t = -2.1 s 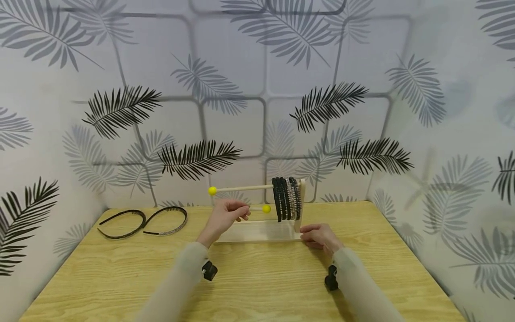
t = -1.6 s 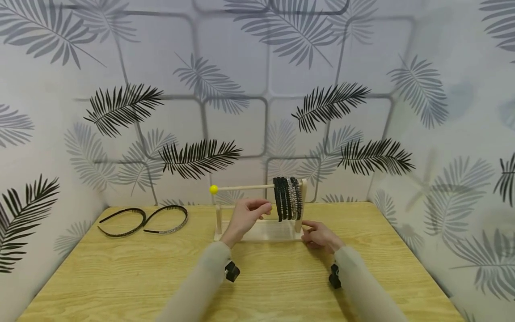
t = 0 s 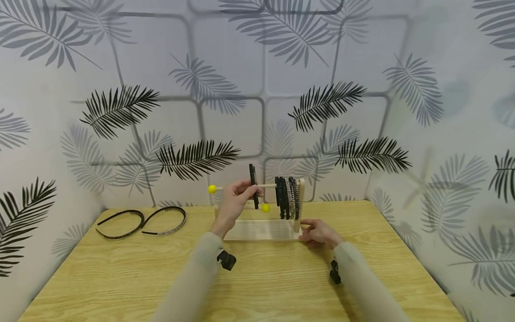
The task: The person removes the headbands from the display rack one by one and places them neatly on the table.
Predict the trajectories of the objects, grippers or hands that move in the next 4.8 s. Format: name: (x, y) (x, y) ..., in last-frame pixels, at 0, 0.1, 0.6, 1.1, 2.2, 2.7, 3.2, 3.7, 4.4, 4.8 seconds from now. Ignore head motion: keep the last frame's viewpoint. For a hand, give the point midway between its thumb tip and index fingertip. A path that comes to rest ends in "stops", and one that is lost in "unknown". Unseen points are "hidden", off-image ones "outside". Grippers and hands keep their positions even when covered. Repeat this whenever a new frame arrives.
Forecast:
black toothed headband: (254, 185) (248, 183) (229, 176) (219, 176) (198, 189) (200, 204) (197, 214) stops
left hand: (260, 184) (255, 182) (236, 171) (226, 168) (207, 183) (213, 203) (220, 213) (219, 213) (220, 219) (221, 219)

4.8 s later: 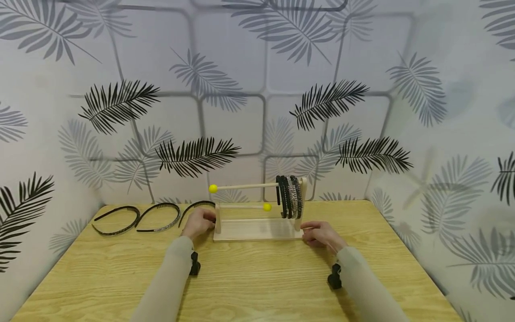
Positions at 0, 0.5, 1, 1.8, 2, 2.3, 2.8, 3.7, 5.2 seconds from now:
left hand: (220, 217) (220, 217) (216, 206) (216, 193) (215, 190) (220, 189) (247, 197) (273, 198) (279, 194)

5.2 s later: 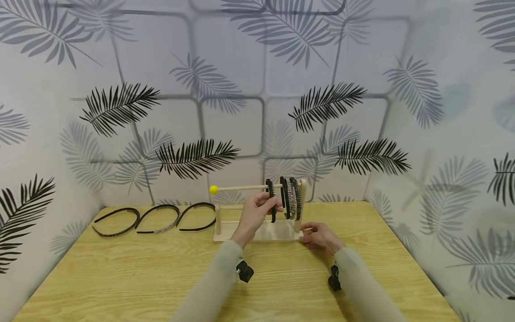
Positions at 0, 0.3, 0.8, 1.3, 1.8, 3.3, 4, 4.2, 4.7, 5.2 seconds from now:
black toothed headband: (271, 199) (262, 198) (252, 199) (238, 196) (227, 196) (206, 195) (185, 209) (179, 211) (161, 225) (147, 231)
left hand: (278, 195) (269, 190) (255, 186) (240, 186) (226, 184) (205, 183) (186, 195) (179, 198) (164, 212) (154, 218)

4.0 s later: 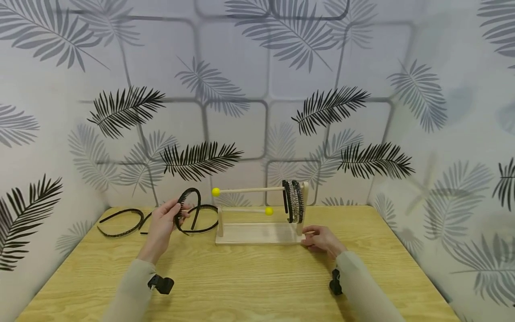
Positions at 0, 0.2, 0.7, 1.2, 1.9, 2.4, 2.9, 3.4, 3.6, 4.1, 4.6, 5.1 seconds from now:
black toothed headband: (188, 210) (183, 212) (165, 226) (151, 232) (135, 242) (124, 250) (114, 255) (107, 254) (107, 254) (101, 254) stops
left hand: (189, 196) (183, 199) (167, 213) (157, 218) (149, 230) (145, 245) (138, 253) (129, 258) (128, 259) (122, 260) (123, 255) (136, 242)

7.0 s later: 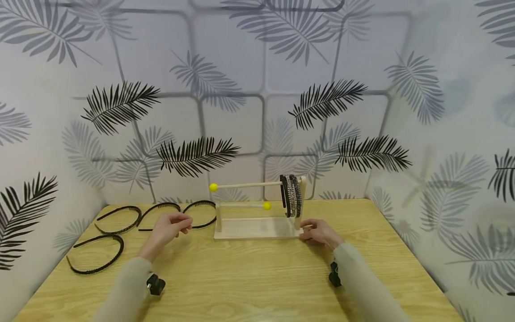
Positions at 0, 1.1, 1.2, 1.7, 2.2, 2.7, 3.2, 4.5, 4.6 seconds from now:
left hand: (199, 215) (230, 210) (232, 209) (245, 208) (257, 204) (274, 204) (285, 201) (286, 196) (284, 195)

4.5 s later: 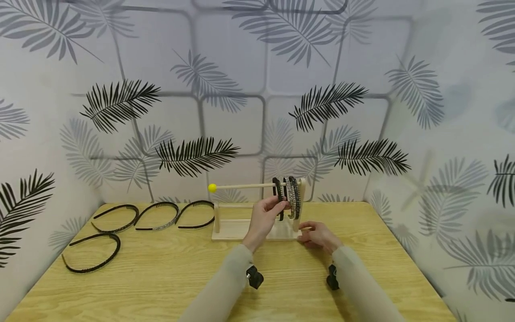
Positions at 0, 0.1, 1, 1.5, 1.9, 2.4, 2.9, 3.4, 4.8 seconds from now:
black toothed headband: (278, 198) (275, 197) (247, 195) (234, 194) (224, 195) (217, 193) (211, 190) (202, 195) (176, 227)
left hand: (285, 197) (283, 196) (254, 191) (239, 190) (228, 187) (220, 185) (217, 186) (212, 192) (196, 228)

